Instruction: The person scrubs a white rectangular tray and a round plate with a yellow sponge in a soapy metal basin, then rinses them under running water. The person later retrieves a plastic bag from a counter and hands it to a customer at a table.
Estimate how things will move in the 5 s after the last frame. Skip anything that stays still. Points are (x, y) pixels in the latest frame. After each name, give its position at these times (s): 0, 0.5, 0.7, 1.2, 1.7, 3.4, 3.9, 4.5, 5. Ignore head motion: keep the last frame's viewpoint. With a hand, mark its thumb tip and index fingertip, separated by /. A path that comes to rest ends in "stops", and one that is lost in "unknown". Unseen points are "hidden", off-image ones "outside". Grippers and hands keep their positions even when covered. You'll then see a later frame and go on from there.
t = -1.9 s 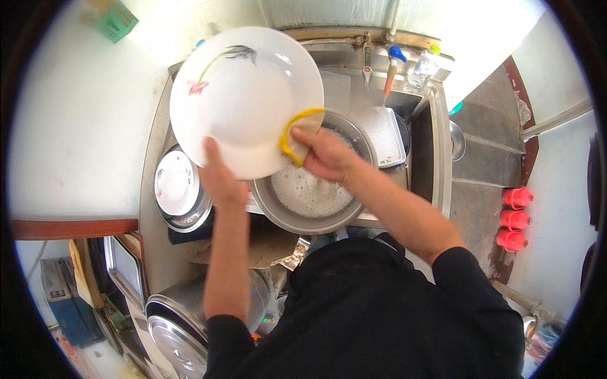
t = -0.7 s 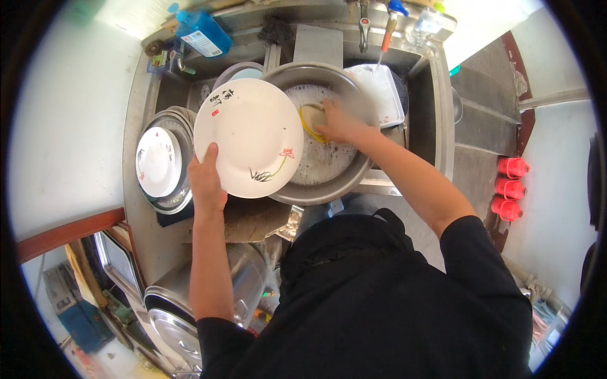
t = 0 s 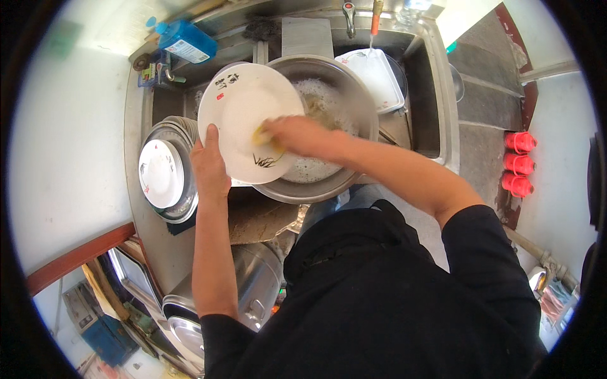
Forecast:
round white plate with flower print: (249, 123) (261, 128) (264, 114) (266, 113) (253, 122) (261, 136) (235, 122) (219, 107) (216, 96)
yellow sponge: (267, 137) (275, 92) (225, 126) (220, 130) (299, 114) (255, 88) (255, 61) (284, 111) (276, 129)
left hand: (209, 127)/(217, 124) (218, 124)/(227, 124) (213, 120)/(227, 119) (204, 119)/(224, 116) (208, 114)/(223, 114) (250, 136)/(250, 139) (182, 124)/(194, 122) (166, 133)/(175, 124) (217, 143)/(208, 127)
right hand: (276, 134)/(269, 128) (276, 91)/(277, 85) (236, 120)/(232, 109) (233, 129)/(228, 119) (294, 110)/(296, 104) (251, 105)/(248, 85) (244, 66)/(241, 70) (284, 94)/(269, 100) (274, 115)/(259, 117)

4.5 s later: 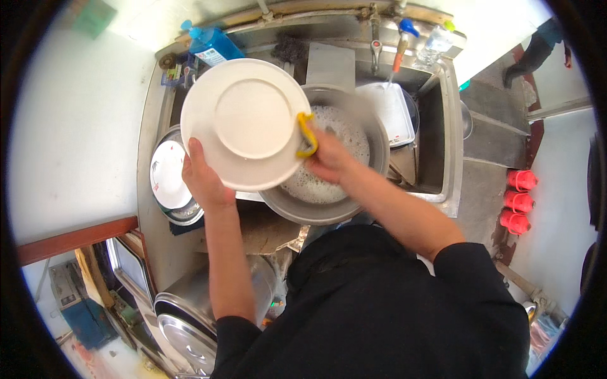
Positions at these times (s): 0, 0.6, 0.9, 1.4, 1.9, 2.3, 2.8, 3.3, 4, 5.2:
round white plate with flower print: (247, 123) (246, 112) (260, 125) (285, 142) (307, 150) (288, 157) (417, 123) (395, 122) (396, 110) hidden
yellow sponge: (306, 135) (296, 152) (313, 160) (339, 142) (295, 104) (324, 162) (324, 162) (324, 162) (324, 162) hidden
left hand: (195, 140)/(202, 131) (242, 157)/(233, 140) (247, 161)/(244, 147) (288, 162)/(285, 166) (301, 139)/(297, 134) (288, 162)/(280, 154) (346, 191)/(345, 187) (306, 171)/(304, 159) (408, 156)/(396, 155) (520, 31)/(512, 28)
right hand: (308, 119)/(293, 122) (297, 139)/(282, 138) (308, 157)/(310, 159) (335, 142)/(335, 142) (306, 109)/(309, 106) (330, 135)/(331, 133) (467, 139)/(457, 128) (408, 134)/(405, 127) (509, 179)/(510, 170) (555, 103)/(555, 106)

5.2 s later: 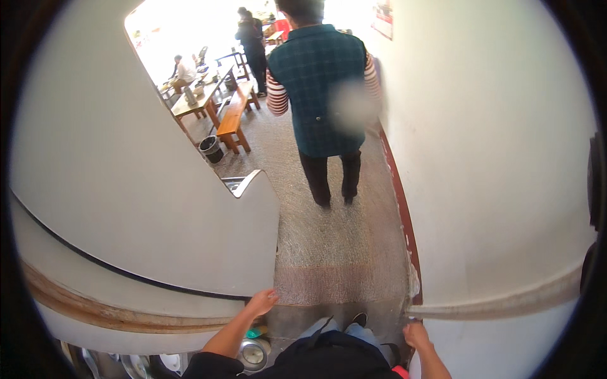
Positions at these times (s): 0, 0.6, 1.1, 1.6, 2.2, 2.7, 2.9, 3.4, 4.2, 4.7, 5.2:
left hand: (279, 296)/(275, 291) (281, 183)/(286, 194) (240, 158)/(241, 160) (193, 159)/(192, 162) (177, 180)/(179, 188) (123, 180)/(123, 184) (123, 181)/(125, 184) (106, 191)/(108, 194) (79, 227)/(80, 230) (63, 260)/(64, 262) (83, 303)/(86, 305)
right hand: (404, 332)/(407, 331) (378, 205)/(382, 208) (292, 115)/(294, 115) (247, 113)/(250, 115) (169, 131)/(172, 132) (153, 132)/(155, 133) (139, 139)/(141, 140) (103, 168)/(104, 171) (70, 230)/(72, 229) (68, 254)/(68, 255) (62, 257)/(63, 257)

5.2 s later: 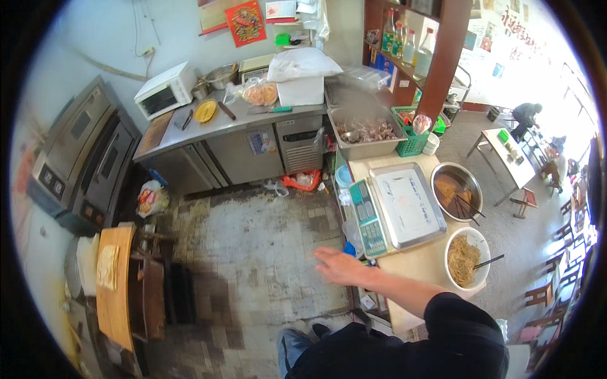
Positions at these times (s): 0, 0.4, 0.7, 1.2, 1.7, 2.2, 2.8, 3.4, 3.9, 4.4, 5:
translucent white plastic bag: hidden hidden hidden hidden hidden (316, 2) (318, 4) (287, 78) (306, 212) outside outside
left hand: (254, 371)/(257, 372) (223, 308)/(222, 311) (202, 245)/(203, 250) (209, 215)/(208, 220) (217, 193)/(216, 196) (222, 195)/(221, 197) (224, 188)/(224, 194) (280, 91)/(286, 93) (276, 221)/(280, 224) (354, 351)/(361, 344) (488, 366)/(488, 368)
right hand: (318, 268)/(317, 254) (304, 169)/(305, 165) (310, 74)/(319, 76) (320, 16)/(322, 17) (320, 21)/(323, 21) (318, 8)/(319, 8) (321, 13)/(323, 13) (269, 101)/(272, 99) (322, 244)/(322, 240) outside outside

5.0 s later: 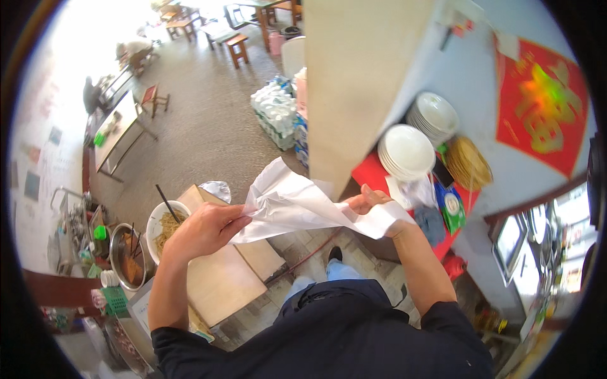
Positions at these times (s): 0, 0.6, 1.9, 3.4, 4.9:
translucent white plastic bag: (299, 206) (190, 115) (175, 20) (181, 6) outside
left hand: (245, 221)/(252, 210) (163, 113)/(167, 120) (173, 11)/(171, 14) (175, 6)/(175, 8) outside
right hand: (360, 186)/(339, 200) (219, 120)/(210, 119) (179, 21)/(176, 24) (186, 3)/(184, 5) outside

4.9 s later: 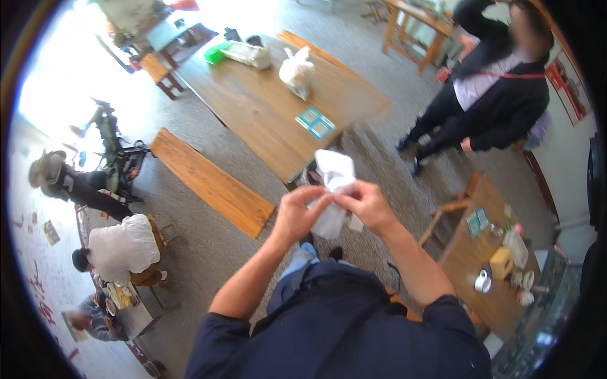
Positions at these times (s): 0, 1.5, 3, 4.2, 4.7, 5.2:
translucent white plastic bag: (333, 189) (312, 103) (289, 113) (303, 103) (302, 100) (308, 97)
left hand: (327, 198)/(324, 193) (225, 153)/(223, 127) (252, 112)/(251, 112) (270, 85)/(281, 103) (273, 69)/(277, 86) (288, 55)/(284, 73)
right hand: (338, 197)/(337, 197) (402, 104)/(403, 87) (332, 96)/(332, 98) (335, 80)/(330, 86) (336, 73)/(332, 77) (344, 76)/(336, 82)

